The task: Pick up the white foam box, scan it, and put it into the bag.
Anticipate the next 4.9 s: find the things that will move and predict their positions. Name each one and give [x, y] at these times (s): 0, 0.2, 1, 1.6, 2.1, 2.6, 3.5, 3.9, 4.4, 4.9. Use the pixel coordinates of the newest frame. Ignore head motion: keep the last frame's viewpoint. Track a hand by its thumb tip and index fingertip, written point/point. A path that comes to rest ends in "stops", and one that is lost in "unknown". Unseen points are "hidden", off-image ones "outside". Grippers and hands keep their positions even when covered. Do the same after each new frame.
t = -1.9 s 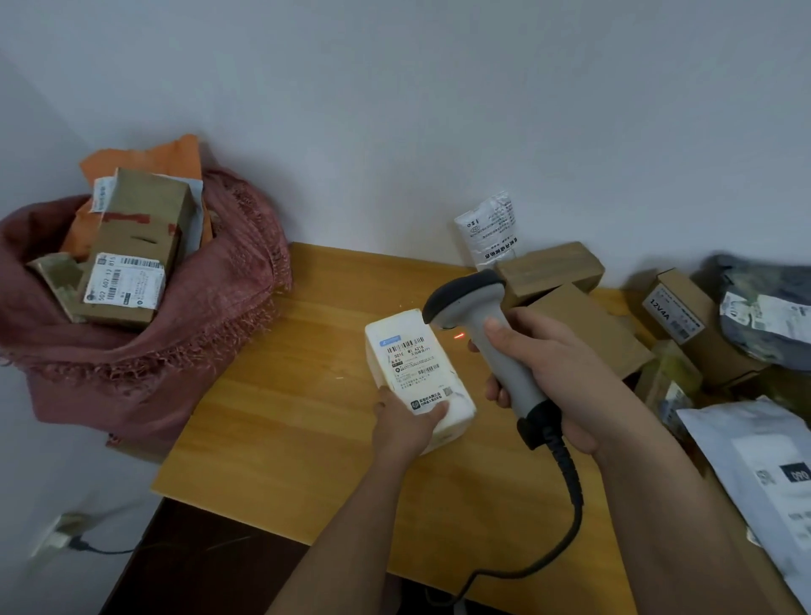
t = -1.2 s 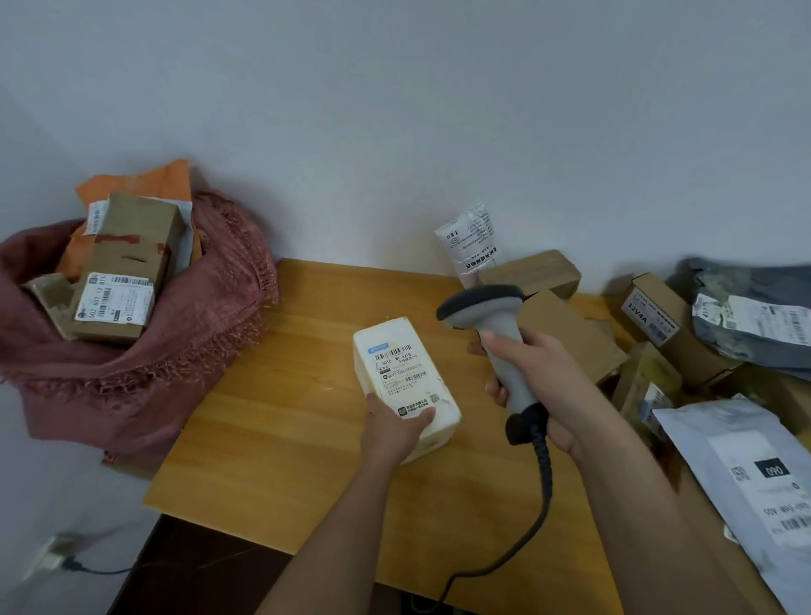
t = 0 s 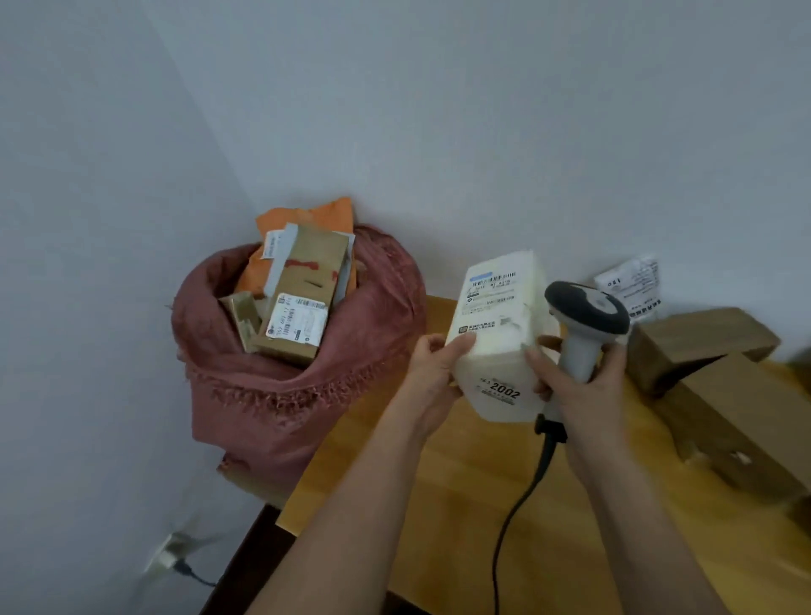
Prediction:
gray barcode scanner: [580, 340] [442, 277] [291, 219] [252, 208] [200, 198] [393, 302] [384, 257] [364, 244] [334, 171] [286, 100]
white foam box: [503, 332] [389, 266] [239, 237] [194, 226] [183, 237] [252, 260] [268, 266] [259, 252] stops
red woven bag: [291, 387] [291, 387] [291, 387] [282, 392] [261, 376] [261, 376] [240, 363] [254, 359] [231, 330] [221, 303]
left hand: [477, 337]/[459, 342] [371, 277]/[362, 270] [224, 248]/[241, 259] [203, 278]/[207, 283] [181, 197]/[185, 201] [245, 220]/[230, 203] [270, 226]/[239, 223] [171, 213]/[164, 208] [112, 180]/[120, 190] [79, 177]/[63, 188]
right hand: [529, 346]/[576, 327] [400, 294]/[438, 265] [268, 244]/[295, 209] [237, 233]/[256, 203] [186, 225]/[197, 192] [368, 303]/[402, 297] [356, 261]/[386, 249] [340, 245]/[370, 232] [311, 183]/[340, 164] [266, 126]/[287, 99]

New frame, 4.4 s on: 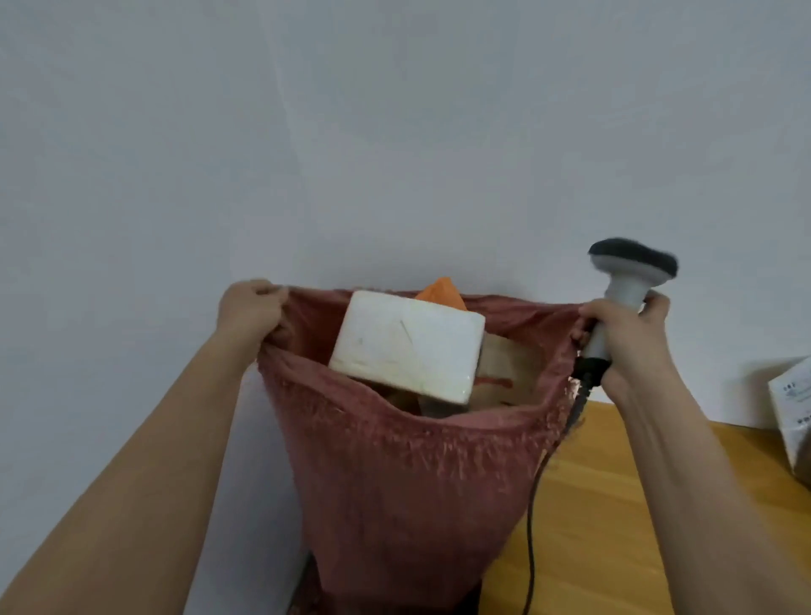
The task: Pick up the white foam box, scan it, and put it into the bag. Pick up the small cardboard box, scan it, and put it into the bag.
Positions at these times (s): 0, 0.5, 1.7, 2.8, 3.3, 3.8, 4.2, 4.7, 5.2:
gray barcode scanner: [621, 298] [580, 225] [570, 280] [808, 473] outside outside outside outside outside
white foam box: [408, 346] [408, 346] [365, 364] [360, 351] [360, 351] hidden hidden hidden hidden
red woven bag: [412, 469] [383, 427] [389, 442] [597, 472] stops
left hand: [284, 293]/[289, 304] [234, 288]/[222, 303] [359, 370]/[367, 331] [484, 461]/[479, 467] outside outside outside outside outside
right hand: [583, 308]/[623, 289] [536, 248]/[577, 224] [533, 292]/[565, 271] [749, 455]/[782, 449] outside outside outside outside outside

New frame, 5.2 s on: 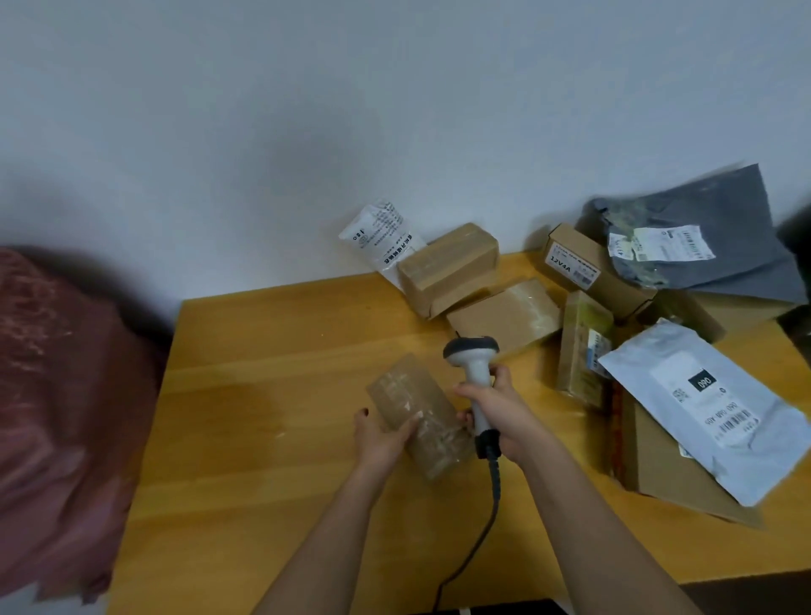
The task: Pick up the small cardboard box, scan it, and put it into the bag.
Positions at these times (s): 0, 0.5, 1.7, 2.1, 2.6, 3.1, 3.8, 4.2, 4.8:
gray barcode scanner: [478, 383] [449, 394] [421, 368] [416, 359] [397, 356] [398, 352] [407, 364] [417, 369] [478, 398]
small cardboard box with white shipping label: [418, 416] [385, 425] [338, 415] [338, 414] [368, 401] [367, 399] [366, 394] [367, 399] [367, 411]
left hand: [418, 409]/[365, 406] [338, 433]/[370, 445] [348, 445]/[301, 409] [350, 434]/[299, 443] [376, 424]/[368, 434] [378, 423]/[371, 437] [381, 425]/[372, 439] [385, 432]/[378, 439] [392, 440]/[384, 451]
right hand: [452, 384]/[474, 368] [424, 406]/[441, 378] [399, 353]/[403, 357] [392, 344]/[400, 348] [376, 339]/[377, 357] [377, 334]/[377, 354] [390, 345]/[389, 370] [402, 354]/[401, 378] [490, 398]/[464, 406]

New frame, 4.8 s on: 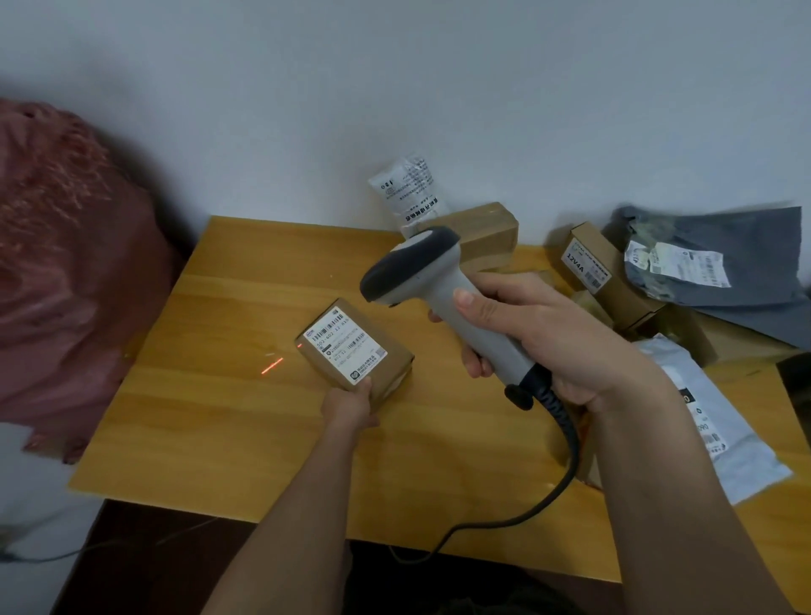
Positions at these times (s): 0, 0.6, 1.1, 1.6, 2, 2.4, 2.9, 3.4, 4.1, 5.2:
gray barcode scanner: [446, 304] [416, 322] [320, 334] [134, 172] [74, 191] [119, 207] [197, 209] [197, 211] [162, 220] [71, 200]
red woven bag: [70, 273] [70, 273] [70, 273] [70, 273] [70, 273] [70, 273] [70, 273] [70, 273] outside outside
small cardboard box with white shipping label: [354, 351] [343, 360] [280, 337] outside outside outside outside outside outside outside
left hand: [370, 379]/[360, 389] [349, 397]/[343, 401] [243, 349]/[255, 360] outside outside outside [13, 221]/outside outside outside outside
right hand: [454, 295]/[434, 318] [387, 318]/[398, 320] [288, 340]/[312, 321] [94, 187]/[115, 156] [40, 206]/[52, 176] [83, 219]/[100, 194] [161, 218]/[174, 196] [161, 219]/[176, 197] [129, 228]/[144, 209] [35, 223]/[59, 197]

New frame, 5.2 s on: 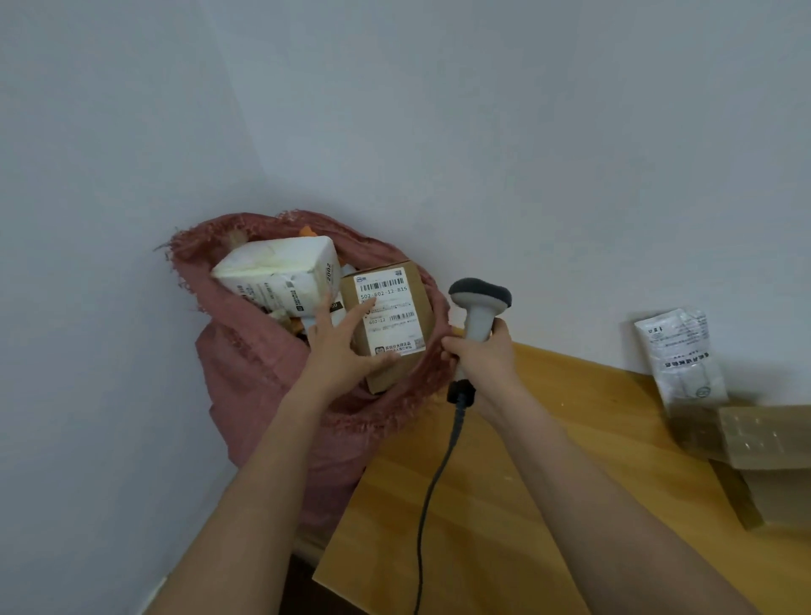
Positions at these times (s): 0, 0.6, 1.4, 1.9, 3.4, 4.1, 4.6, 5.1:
gray barcode scanner: [476, 327] [485, 305] [580, 363] outside outside outside outside outside
red woven bag: [310, 406] [320, 394] [617, 416] stops
small cardboard box with white shipping label: [389, 320] [411, 324] [418, 318] stops
small cardboard box with 2004 label: [748, 436] [748, 436] [748, 436] [748, 436] [609, 471] [615, 490] [640, 492] [662, 493]
left hand: [394, 354]/[375, 299] [407, 355]/[415, 340] [367, 325]/[357, 325] [724, 474]/[731, 456] [675, 538]/[592, 489] [702, 548]/[627, 509] [749, 558]/[656, 519] [737, 553]/[657, 495]
right hand: [445, 340]/[465, 322] [444, 308]/[462, 297] [543, 358]/[559, 350] outside outside outside outside outside

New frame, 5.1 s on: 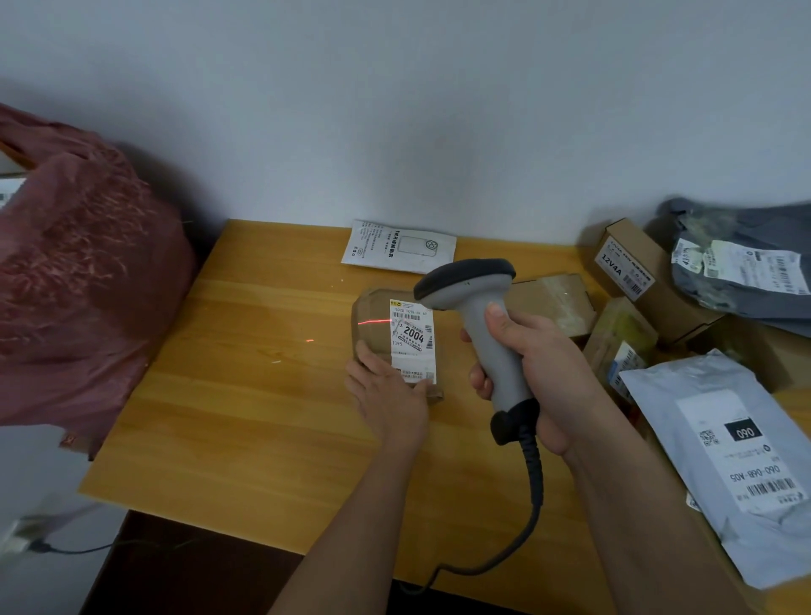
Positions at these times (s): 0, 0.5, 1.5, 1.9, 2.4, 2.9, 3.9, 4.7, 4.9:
gray barcode scanner: [487, 332] [497, 322] [379, 268] [108, 219] [73, 260] [45, 179] [500, 294] [573, 339] [576, 346]
red woven bag: [82, 279] [82, 279] [82, 279] [82, 279] outside outside [56, 299] hidden hidden
small cardboard box with 2004 label: [395, 342] [393, 345] [369, 296] outside outside outside hidden hidden hidden
flat taped cardboard box: [553, 304] [553, 304] [553, 304] [553, 304] [553, 304] [553, 304] [553, 304] [475, 346] [480, 345]
left hand: [431, 379]/[358, 346] [420, 377]/[350, 340] [349, 320]/[319, 307] outside outside outside [407, 289]/[413, 271] [466, 398]/[445, 318] [464, 390]/[443, 318]
right hand: [478, 303]/[458, 321] [491, 288]/[470, 309] [359, 230]/[360, 244] [72, 192]/[86, 207] [12, 254]/[76, 240] outside/[48, 168] [466, 282]/[497, 276] [543, 332]/[566, 322] [548, 337]/[569, 328]

